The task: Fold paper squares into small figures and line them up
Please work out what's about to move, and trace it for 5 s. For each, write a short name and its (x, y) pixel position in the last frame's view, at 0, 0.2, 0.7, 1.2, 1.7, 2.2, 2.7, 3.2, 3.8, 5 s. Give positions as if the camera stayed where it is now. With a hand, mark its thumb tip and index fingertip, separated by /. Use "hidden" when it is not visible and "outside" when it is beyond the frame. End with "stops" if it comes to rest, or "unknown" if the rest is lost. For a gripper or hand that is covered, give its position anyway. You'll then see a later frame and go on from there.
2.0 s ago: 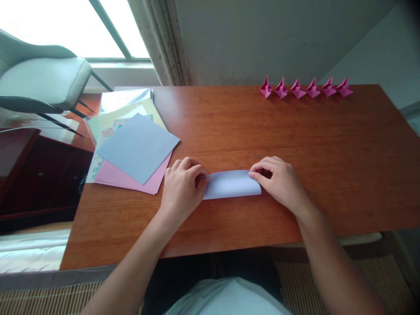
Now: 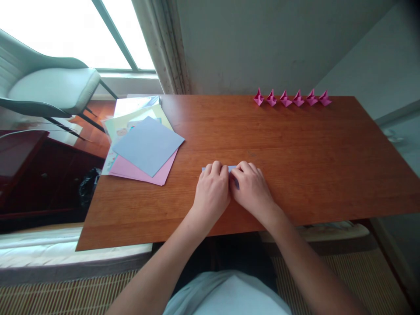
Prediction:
left hand: (225, 180)/(228, 180) (227, 183)/(229, 179) (225, 183)/(228, 175) (226, 183)/(228, 176) (209, 186)/(218, 174) (222, 216)/(225, 194) (224, 216)/(225, 193) (228, 216)/(227, 193) (237, 218)/(229, 193) (212, 215)/(207, 188)
right hand: (233, 178)/(231, 180) (233, 181)/(232, 183) (262, 187)/(262, 190) (242, 201)/(233, 187) (235, 211)/(232, 188) (232, 213)/(227, 192) (247, 211)/(245, 189) (247, 209)/(252, 187) (242, 210)/(242, 189) (224, 211)/(226, 189)

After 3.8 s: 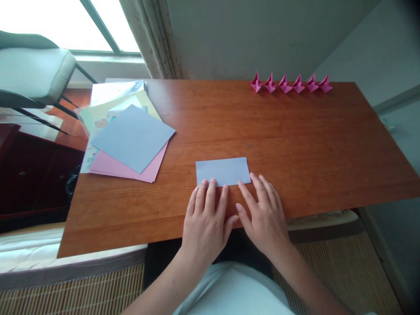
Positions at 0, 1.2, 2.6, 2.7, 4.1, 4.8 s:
light blue folded paper: (222, 171) (220, 172) (220, 171) (220, 170) (241, 162) (239, 178)
left hand: (234, 214)/(225, 188) (207, 211)/(201, 184) (214, 189)/(219, 181) (215, 186)/(220, 182) (214, 168)/(217, 170) (229, 177)/(226, 180)
right hand: (239, 205)/(239, 183) (220, 207)/(222, 184) (243, 190)/(240, 177) (243, 190)/(240, 176) (264, 179)/(264, 162) (249, 180)/(247, 179)

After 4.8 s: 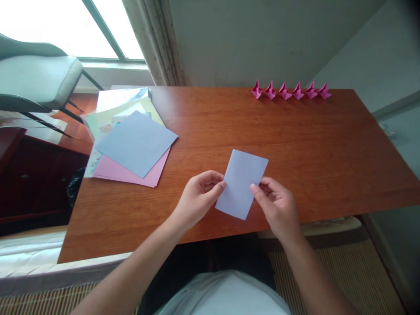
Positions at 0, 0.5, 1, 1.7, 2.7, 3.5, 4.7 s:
light blue folded paper: (241, 184) (241, 187) (242, 186) (241, 186) (245, 202) (243, 205) (242, 204)
left hand: (231, 183)/(227, 185) (232, 186)/(228, 193) (231, 186)/(227, 193) (233, 187)/(231, 192) (236, 197)/(231, 186) (236, 194)/(235, 198) (233, 194)/(234, 198)
right hand: (251, 185)/(248, 184) (251, 186)/(248, 186) (251, 186)/(248, 187) (256, 193)/(259, 172) (245, 194)/(243, 193) stops

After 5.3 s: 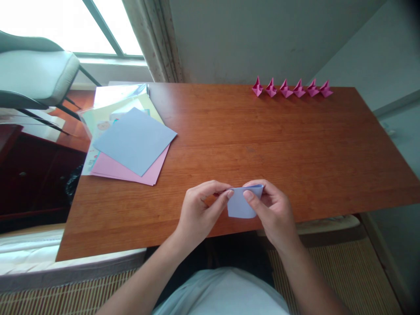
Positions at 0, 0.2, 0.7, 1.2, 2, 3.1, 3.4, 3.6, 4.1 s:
light blue folded paper: (241, 202) (242, 202) (241, 201) (237, 204) (232, 198) (229, 194) (236, 202) (230, 195) (225, 192)
left hand: (233, 192)/(235, 197) (234, 192)/(235, 196) (230, 191)/(232, 195) (225, 192)/(227, 196) (219, 186)/(221, 191) (214, 186)/(215, 188) (219, 191)/(221, 194) (215, 187)/(217, 189) (212, 183)/(211, 185)
right hand: (245, 191)/(244, 192) (245, 191)/(245, 191) (251, 188)/(247, 189) (253, 188)/(250, 189) (244, 187)/(241, 197) (242, 188)/(239, 189) (244, 183)/(243, 191) (241, 184)/(239, 192) (238, 187)/(237, 194)

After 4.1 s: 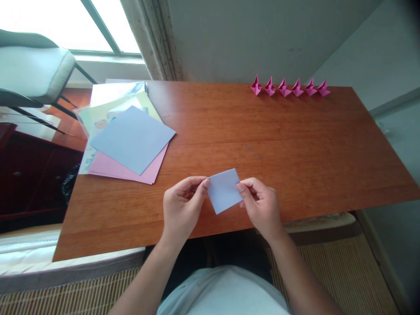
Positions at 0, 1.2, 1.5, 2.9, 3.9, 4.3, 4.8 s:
light blue folded paper: (224, 191) (223, 208) (222, 211) (221, 218) (229, 213) (233, 200) (234, 196)
left hand: (211, 182)/(210, 183) (216, 187)/(219, 186) (219, 187)/(221, 187) (222, 191)/(220, 195) (225, 193)/(224, 200) (220, 187)/(217, 198) (214, 185)/(216, 199)
right hand: (237, 186)/(236, 193) (237, 193)/(233, 204) (236, 196)/(232, 206) (235, 201)/(231, 208) (234, 194)/(234, 201) (242, 188)/(242, 199) (248, 185)/(244, 191)

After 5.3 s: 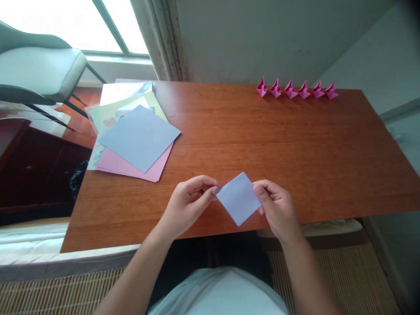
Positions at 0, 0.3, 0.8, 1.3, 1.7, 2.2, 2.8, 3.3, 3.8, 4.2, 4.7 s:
light blue folded paper: (240, 199) (237, 204) (224, 196) (227, 186) (228, 179) (230, 182) stops
left hand: (221, 188)/(221, 192) (225, 194)/(225, 193) (223, 184)/(222, 188) (222, 178)/(224, 176) (216, 170)/(218, 167) (220, 183)/(224, 176) (218, 184)/(223, 173) (217, 183)/(223, 172) (216, 183)/(222, 172) (217, 183)/(222, 173) (220, 192)/(225, 185)
right hand: (252, 187)/(248, 194) (251, 190)/(248, 205) (241, 197)/(242, 178) (240, 196)/(234, 173) (242, 174)/(245, 183) (245, 176)/(252, 187) (248, 177)/(239, 171) (248, 182)/(237, 172) (244, 191)/(231, 188) (243, 195)/(231, 194) (242, 195)/(233, 194)

